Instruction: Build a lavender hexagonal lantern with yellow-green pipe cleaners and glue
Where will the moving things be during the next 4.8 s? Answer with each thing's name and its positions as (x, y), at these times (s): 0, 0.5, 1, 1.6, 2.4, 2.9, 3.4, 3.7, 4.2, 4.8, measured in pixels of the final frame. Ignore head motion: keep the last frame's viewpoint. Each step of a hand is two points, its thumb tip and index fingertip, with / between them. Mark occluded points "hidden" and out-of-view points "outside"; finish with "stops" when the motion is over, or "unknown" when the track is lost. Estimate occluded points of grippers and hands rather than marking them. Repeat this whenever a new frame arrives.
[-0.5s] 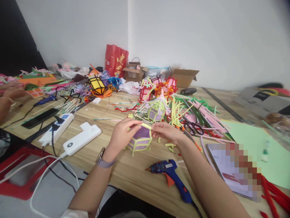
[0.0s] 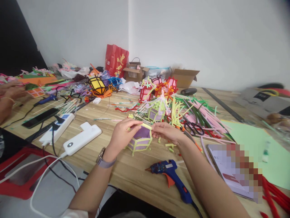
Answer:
left hand: (140, 126)/(143, 123) (140, 126)/(143, 124) (140, 126)/(144, 124) (140, 126)/(144, 125) (141, 126)/(144, 125) (141, 126)/(144, 124) (140, 126)/(143, 123) (138, 126)/(140, 118) (139, 128)/(140, 125) (139, 128)/(139, 127)
right hand: (150, 128)/(151, 133) (150, 129)/(151, 133) (150, 129)/(152, 133) (150, 129)/(151, 133) (150, 129)/(151, 133) (150, 129)/(150, 132) (156, 126)/(152, 125) (146, 127)/(144, 122) (145, 127)/(143, 126) (149, 128)/(148, 126)

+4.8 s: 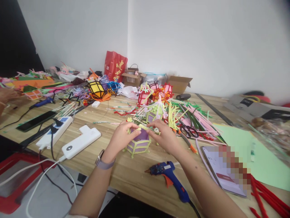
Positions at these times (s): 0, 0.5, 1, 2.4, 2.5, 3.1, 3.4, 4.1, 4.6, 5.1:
blue hot glue gun with orange trigger: (169, 173) (169, 173) (189, 171) (172, 151) (171, 151) (163, 151) (154, 152) (148, 152) stops
left hand: (139, 131)/(139, 130) (139, 130)/(138, 130) (140, 131)/(139, 130) (140, 129)/(142, 127) (139, 129)/(142, 126) (138, 126)/(142, 125) (137, 125)/(142, 124) (137, 126)/(141, 125) (137, 125)/(141, 125) (137, 125)/(144, 126)
right hand: (148, 130)/(147, 128) (174, 183)/(171, 177) (188, 181)/(186, 176) (160, 151)/(159, 153) (160, 151)/(158, 152) (154, 152)/(153, 155) (153, 154)/(151, 151) (152, 151)/(150, 151) (152, 151)/(151, 151) (152, 150)/(152, 152)

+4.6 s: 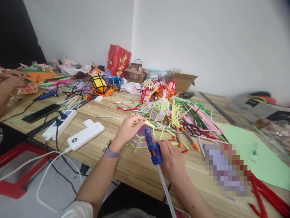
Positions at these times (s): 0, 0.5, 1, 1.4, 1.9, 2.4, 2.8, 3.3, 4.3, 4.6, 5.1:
right hand: (156, 146)/(155, 146) (157, 145)/(156, 147) (158, 146)/(157, 149) (158, 146)/(158, 149) (159, 146)/(159, 150) (160, 146)/(159, 150) (160, 146)/(158, 149) (159, 146)/(158, 149) (161, 146)/(159, 150) (159, 147)/(158, 151) (157, 146)/(157, 150)

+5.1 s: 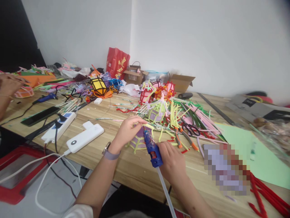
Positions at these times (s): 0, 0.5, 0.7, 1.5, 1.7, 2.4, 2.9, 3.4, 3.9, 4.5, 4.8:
blue hot glue gun with orange trigger: (153, 148) (152, 148) (154, 148) (175, 147) (191, 149) (178, 166) (175, 167) stops
left hand: (140, 124)/(147, 125) (139, 122)/(147, 125) (139, 123)/(147, 124) (139, 123)/(146, 124) (139, 123)/(146, 124) (139, 124)/(146, 124) (138, 123)/(145, 123) (140, 125)/(141, 124) (141, 130)/(140, 131) stops
right hand: (156, 147)/(156, 151) (156, 146)/(156, 150) (157, 146)/(157, 150) (164, 144)/(166, 143) (181, 145)/(177, 146) (170, 167)/(180, 177) (153, 129)/(150, 125) (146, 126)/(144, 126) (147, 126)/(145, 127) stops

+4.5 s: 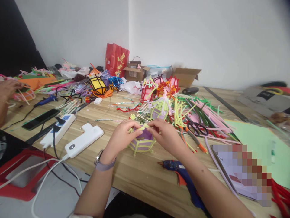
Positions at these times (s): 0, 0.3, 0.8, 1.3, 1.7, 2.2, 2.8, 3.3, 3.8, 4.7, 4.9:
short yellow-green pipe cleaner piece: (145, 126) (145, 126) (145, 125) (145, 125) (145, 125) (145, 126) (141, 127) (137, 128) (136, 127) hidden hidden
left hand: (141, 131)/(141, 132) (141, 130)/(141, 132) (142, 128)/(142, 126) (141, 127)/(141, 127) (142, 127)/(142, 128) (143, 127)/(143, 129) (139, 124)/(139, 123) (127, 120)/(130, 120) unknown
right hand: (149, 128)/(146, 130) (148, 129)/(146, 131) (148, 127)/(144, 127) (149, 127)/(147, 128) (150, 127)/(147, 129) (150, 127)/(147, 130) (158, 122)/(153, 122) (161, 126)/(157, 128) (157, 132)/(151, 131) (159, 154)/(152, 152) (161, 156)/(156, 156)

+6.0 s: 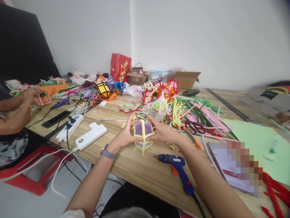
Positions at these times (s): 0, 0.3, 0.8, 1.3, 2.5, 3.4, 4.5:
short yellow-green pipe cleaner piece: (124, 125) (124, 125) (125, 120) (126, 116) (138, 122) (143, 122) (143, 121)
left hand: (143, 140)/(133, 112) (140, 143)/(134, 113) (131, 129)/(131, 130) (127, 119)/(128, 120) (138, 123)/(140, 123) (142, 124)/(143, 125) (142, 123)/(143, 125)
right hand: (147, 140)/(144, 113) (148, 141)/(145, 114) (171, 139)/(173, 141) unknown

